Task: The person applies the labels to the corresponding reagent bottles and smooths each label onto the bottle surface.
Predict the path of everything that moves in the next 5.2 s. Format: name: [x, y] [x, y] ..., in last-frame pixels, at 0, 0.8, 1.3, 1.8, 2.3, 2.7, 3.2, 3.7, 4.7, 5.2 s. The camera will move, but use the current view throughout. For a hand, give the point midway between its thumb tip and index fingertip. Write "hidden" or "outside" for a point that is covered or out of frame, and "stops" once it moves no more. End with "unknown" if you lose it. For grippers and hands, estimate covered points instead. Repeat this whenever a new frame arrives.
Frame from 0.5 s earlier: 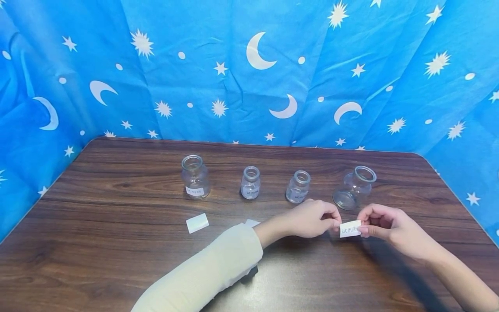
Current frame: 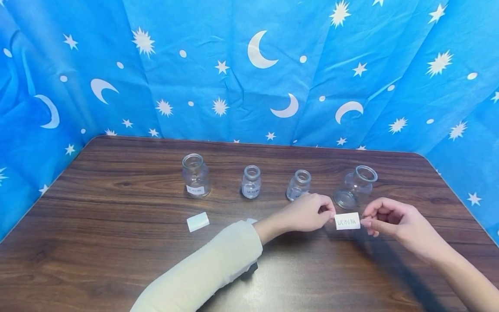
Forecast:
white handwritten adhesive label: [347, 221] [339, 229] [347, 223] [366, 230] [363, 221] [359, 220] [350, 213] [347, 211] [355, 214] [355, 207]
white label backing paper: hidden hidden [342, 212] [339, 228] [335, 206] [325, 223] hidden hidden hidden [324, 220]
left hand: [335, 216] [343, 223] [336, 219] [327, 221] [329, 216] [333, 217] [345, 216] [348, 218] [351, 216] [345, 205]
right hand: [367, 221] [348, 225] [359, 225] [382, 234] [380, 227] [375, 224] [362, 217] [357, 216] [365, 218] [367, 212]

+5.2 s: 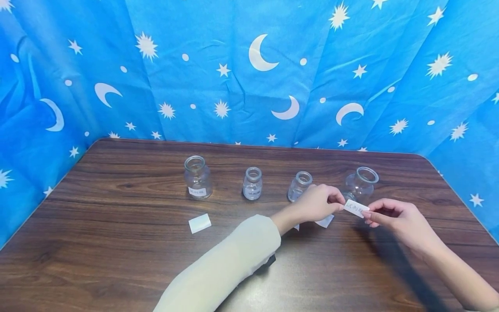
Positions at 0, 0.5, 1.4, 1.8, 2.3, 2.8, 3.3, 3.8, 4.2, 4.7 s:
left hand: [346, 206] [347, 204] [349, 201] [350, 200] [350, 199] [347, 192] stops
right hand: [368, 213] [367, 210] [368, 206] [368, 205] [369, 204] [370, 197] stops

